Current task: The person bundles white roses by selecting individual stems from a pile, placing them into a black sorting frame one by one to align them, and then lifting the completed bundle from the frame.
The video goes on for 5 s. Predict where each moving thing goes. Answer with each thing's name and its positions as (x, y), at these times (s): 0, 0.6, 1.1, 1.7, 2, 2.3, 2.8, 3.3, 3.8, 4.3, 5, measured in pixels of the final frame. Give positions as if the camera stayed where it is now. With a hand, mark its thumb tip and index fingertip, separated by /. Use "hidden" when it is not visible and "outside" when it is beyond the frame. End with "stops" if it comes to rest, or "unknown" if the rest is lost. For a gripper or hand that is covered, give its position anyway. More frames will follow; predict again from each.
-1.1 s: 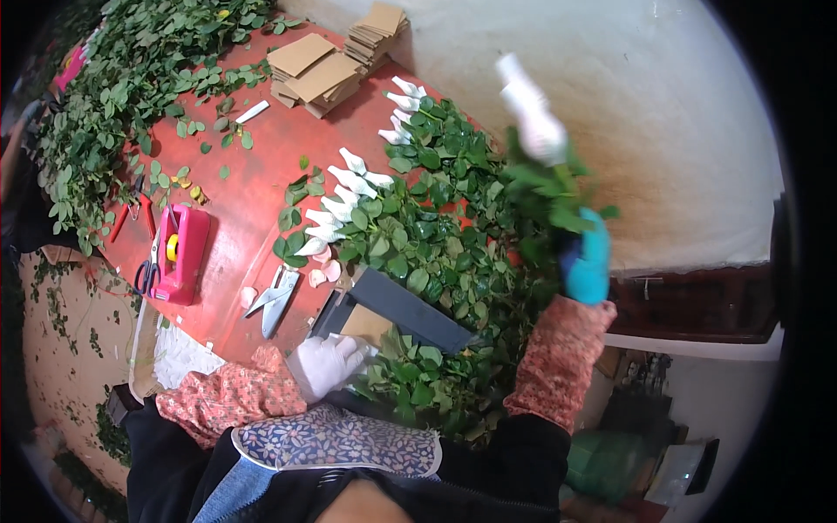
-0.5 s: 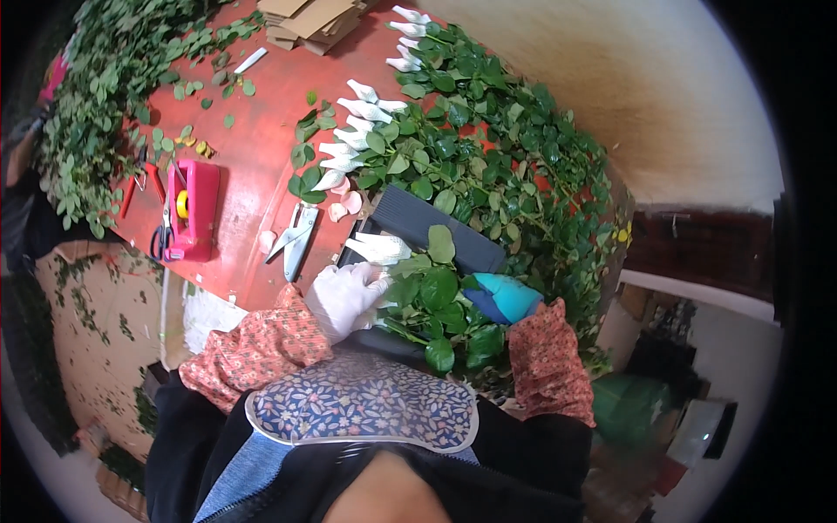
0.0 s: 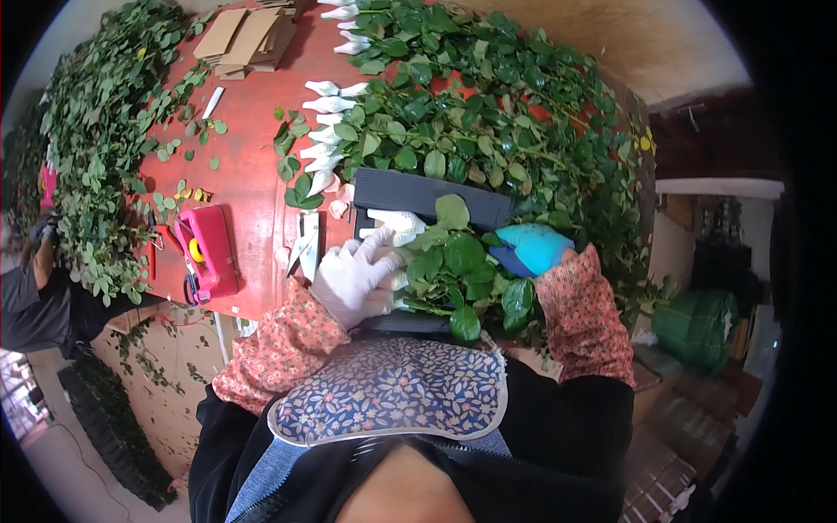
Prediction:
pair of leafy pale pink roses: (455, 245) (430, 233) (421, 227) (422, 228) (427, 229) (431, 231) (418, 230) (411, 228) (413, 230) (420, 231) (412, 234)
white mesh bud sleeve: (399, 222) (395, 221) (398, 223) (398, 223) (398, 223) (404, 225) (296, 234) hidden hidden hidden hidden
white mesh bud sleeve: (390, 235) hidden hidden hidden hidden hidden (379, 228) (360, 229) hidden hidden hidden
white mesh bud sleeve: hidden hidden hidden hidden hidden (394, 260) (394, 260) (394, 260) (393, 255) (333, 277) hidden
white mesh bud sleeve: (392, 280) (392, 280) (392, 280) (392, 280) (392, 280) (392, 280) (392, 280) (392, 280) (392, 280) (392, 280) (268, 265)
left hand: (380, 300)/(399, 260) (381, 298)/(397, 250) (386, 296)/(397, 251) (387, 295)/(396, 252) (388, 293)/(398, 254) (384, 241)/(385, 208) (322, 239)/(320, 230) (345, 234)/(346, 229) (367, 251)/(371, 245) (302, 245)/(299, 251) (240, 272)/(241, 279)
right hand: (493, 251)/(495, 245) (445, 251)/(444, 229) (433, 247)/(428, 231) (436, 240)/(430, 223) (437, 240)/(433, 216) (439, 243)/(439, 223) (435, 242)/(429, 222) (427, 242)/(426, 219) (420, 255)/(427, 247) (421, 266)/(423, 247) (428, 274)/(421, 259)

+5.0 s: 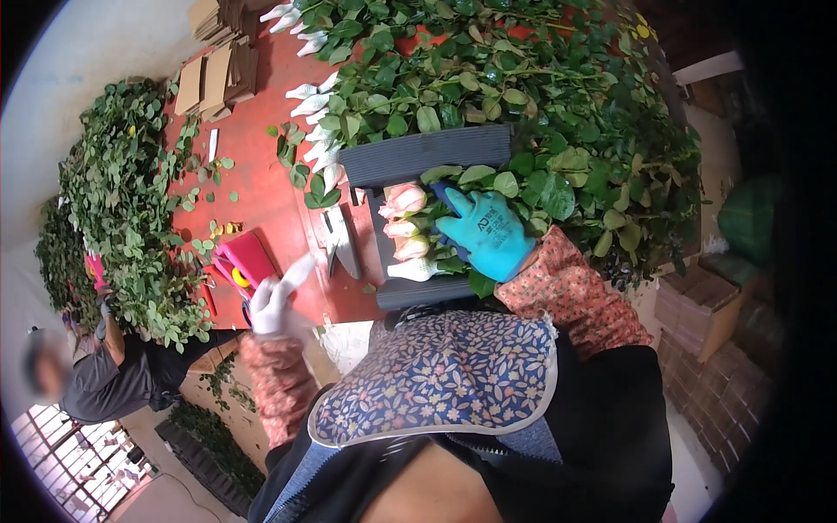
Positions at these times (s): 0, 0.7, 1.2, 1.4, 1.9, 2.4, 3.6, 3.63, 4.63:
pair of leafy pale pink roses: (429, 199) (430, 194) (430, 194) (430, 194) (430, 194) (430, 194) (441, 187) (440, 185) (416, 199)
white mesh bud sleeve: (413, 269) (407, 273) (334, 275) hidden hidden hidden hidden hidden hidden
left hand: (282, 285)/(286, 291) (412, 269)/(407, 263) (339, 275)/(333, 274) (354, 290)/(358, 270) (421, 290)/(431, 272) (420, 284)/(431, 262) (431, 266)/(433, 247) (431, 265)/(432, 242) (426, 262)/(425, 233)
right hand: (462, 234)/(449, 222) (476, 239)/(464, 210) (457, 267)/(469, 257) (463, 268)/(474, 258) (459, 260)/(453, 245) (464, 247)/(463, 241) (474, 208)/(449, 191) (474, 208)/(449, 191) (439, 197)/(447, 185)

